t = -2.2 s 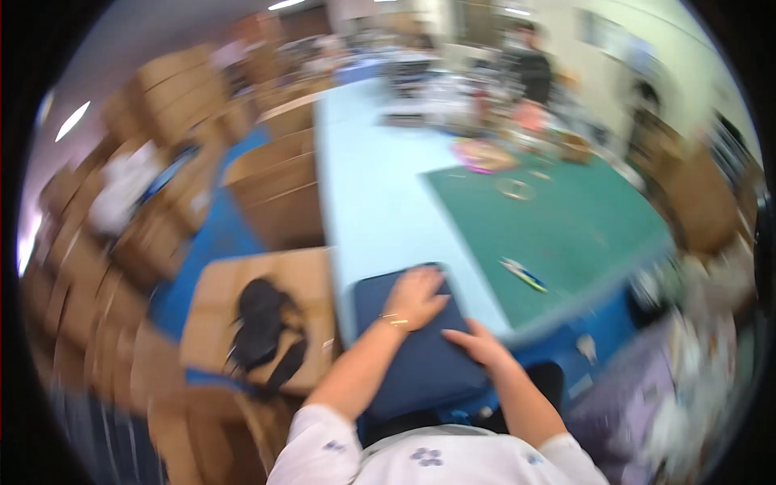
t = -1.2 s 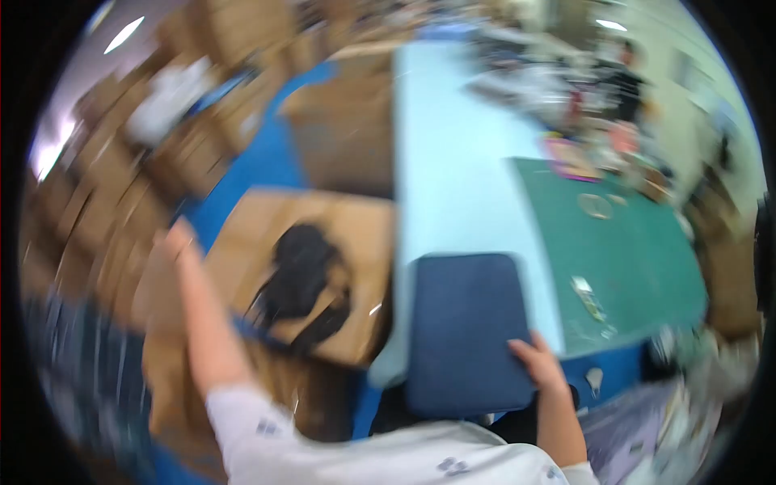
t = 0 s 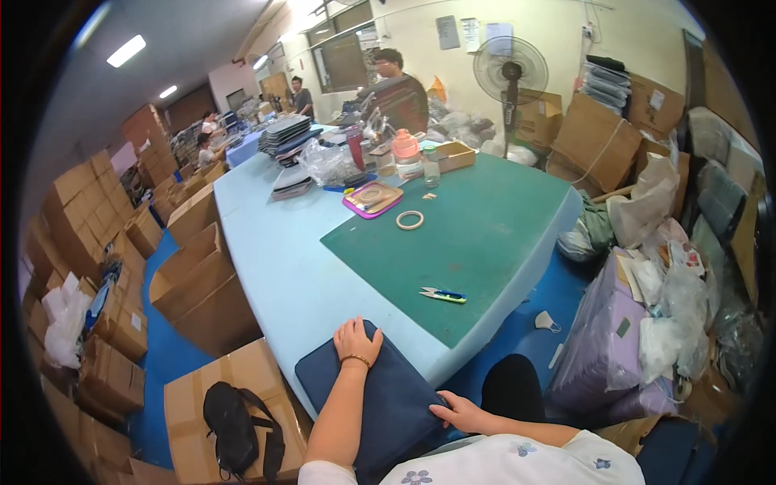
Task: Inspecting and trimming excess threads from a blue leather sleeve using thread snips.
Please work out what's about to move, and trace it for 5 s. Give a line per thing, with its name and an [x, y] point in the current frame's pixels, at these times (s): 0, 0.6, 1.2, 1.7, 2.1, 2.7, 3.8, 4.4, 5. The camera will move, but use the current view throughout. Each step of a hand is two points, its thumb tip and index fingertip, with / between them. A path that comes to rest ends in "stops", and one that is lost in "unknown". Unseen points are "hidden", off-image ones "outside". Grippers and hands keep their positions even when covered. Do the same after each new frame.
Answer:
navy blue zippered sleeve: [373, 400] [376, 394] [374, 396] [372, 398] [374, 398] [379, 396] [427, 377] [449, 416] [450, 421]
left hand: [378, 332]/[358, 317] [384, 329]/[365, 315] [381, 333]/[365, 317] [379, 333]/[363, 318] [380, 333]/[362, 318] [383, 335]/[365, 321] [370, 324]/[360, 318] [385, 401]/[384, 404] [390, 402]/[389, 407]
right hand: [430, 409]/[429, 401] [435, 413]/[436, 396] [431, 418]/[435, 403] [438, 423]/[435, 411] [490, 440]/[490, 441] [461, 429]/[459, 431] [491, 361]/[483, 343] [507, 353]/[499, 360] [518, 348]/[515, 335]

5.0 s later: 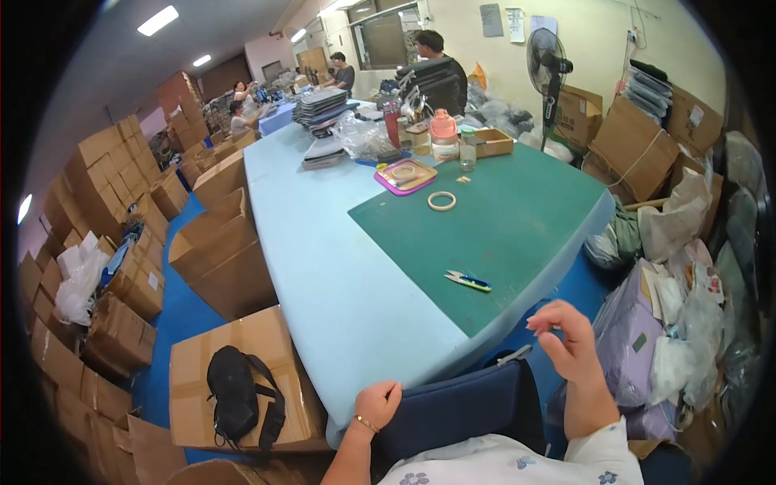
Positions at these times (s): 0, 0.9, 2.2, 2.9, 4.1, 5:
navy blue zippered sleeve: [458, 412] [452, 411] [449, 415] [453, 411] [448, 423] [439, 423]
left hand: [400, 384]/[399, 390] [397, 386]/[394, 388] [391, 400]/[389, 400] [416, 400]/[407, 384] [404, 423]/[396, 428] [390, 426]/[389, 419]

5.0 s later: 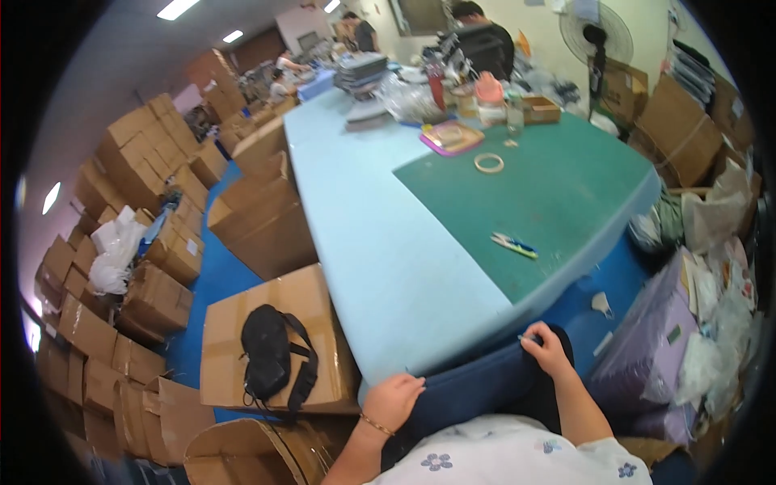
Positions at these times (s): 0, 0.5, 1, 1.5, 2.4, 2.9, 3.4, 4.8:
left hand: [421, 390]/[420, 383] [406, 384]/[405, 383] [409, 383]/[409, 377] [410, 382]/[408, 382] [412, 378]/[414, 377] [409, 379]/[412, 380] [315, 285]/[300, 264] [302, 259]/[273, 233]

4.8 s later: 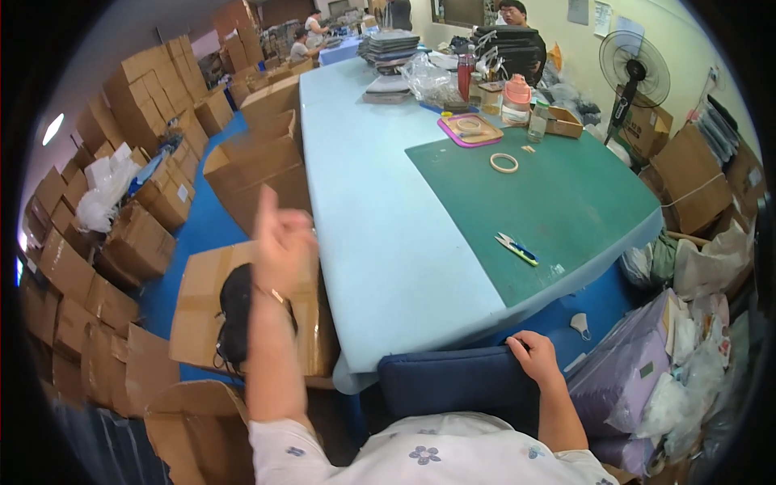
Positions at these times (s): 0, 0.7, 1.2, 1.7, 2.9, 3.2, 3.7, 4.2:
navy blue zippered sleeve: [456, 383] [450, 382] [453, 385] [454, 387] [398, 368] stops
blue and green thread snips: [517, 249] [517, 249] [517, 249] [517, 249] [517, 249] [517, 249] [512, 247] [486, 301]
left hand: [304, 225]/[277, 192] [234, 152]/[212, 143] [406, 364]/[390, 360] [398, 366]/[386, 360] [433, 353]/[446, 335] [434, 352]/[449, 333] [438, 349]/[452, 322] [439, 347]/[449, 320]
right hand: [510, 341]/[512, 341] [503, 346]/[506, 345] [504, 347]/[505, 346] [505, 362]/[510, 356] [452, 349]/[439, 365] [451, 357]/[446, 374] [509, 249]/[518, 236] [480, 301]/[480, 298]

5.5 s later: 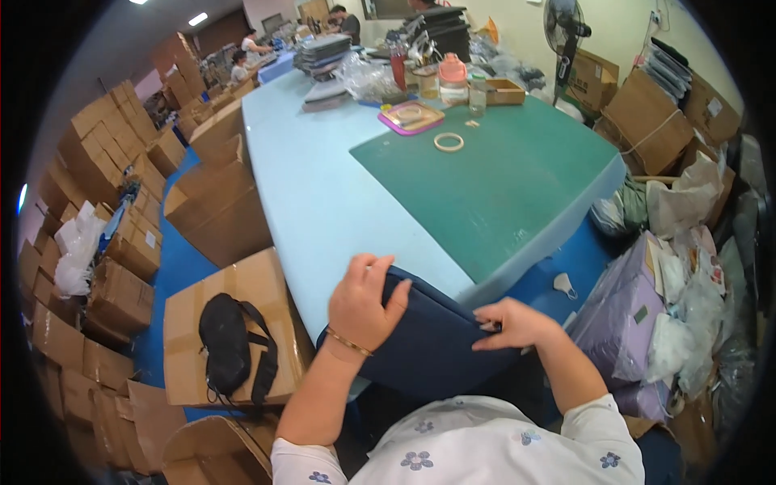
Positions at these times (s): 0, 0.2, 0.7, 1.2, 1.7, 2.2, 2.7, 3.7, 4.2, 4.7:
navy blue zippered sleeve: [424, 339] [437, 356] [430, 390] [435, 388] [437, 392] [432, 394] [444, 386] [452, 386] stops
blue and green thread snips: [492, 325] [499, 330] [477, 352] [473, 356] [484, 358] [484, 363] [467, 399] [470, 423] stops
left hand: [404, 282]/[390, 259] [409, 317]/[391, 311] [406, 375]/[397, 389] [421, 393]/[404, 395] [428, 386]/[417, 393] [422, 386]/[408, 399] [423, 384]/[422, 400] [431, 408]/[432, 419] stops
right hand: [477, 349]/[484, 329] [489, 351]/[477, 328] [481, 366]/[470, 352] [477, 371]/[480, 358] [480, 375]/[475, 357] [477, 379]/[473, 357] [458, 394]/[453, 399] [446, 426]/[451, 430] stops

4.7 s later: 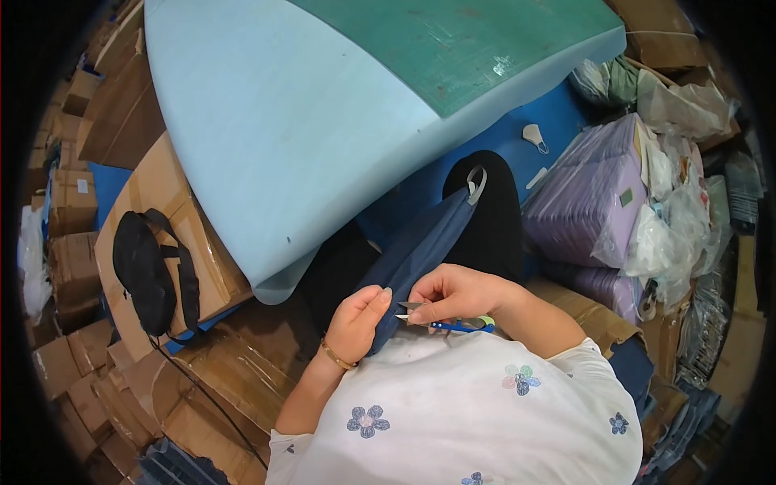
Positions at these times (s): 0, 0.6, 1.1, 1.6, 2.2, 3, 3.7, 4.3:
blue and green thread snips: [440, 321] [439, 322] [434, 322] [398, 305] [429, 315] [429, 316] [432, 314] [439, 312]
left hand: [386, 293]/[389, 312] [388, 295]/[389, 313] [383, 292]/[384, 312] [366, 283]/[381, 289] [370, 290]/[381, 300] [373, 290]/[382, 303] [376, 294]/[373, 315] [382, 297]/[377, 316]
right hand: [413, 322]/[420, 325] [413, 322]/[420, 327] [407, 321]/[418, 325] [397, 314]/[401, 310] [404, 314]/[412, 317] [405, 317]/[416, 318] stops

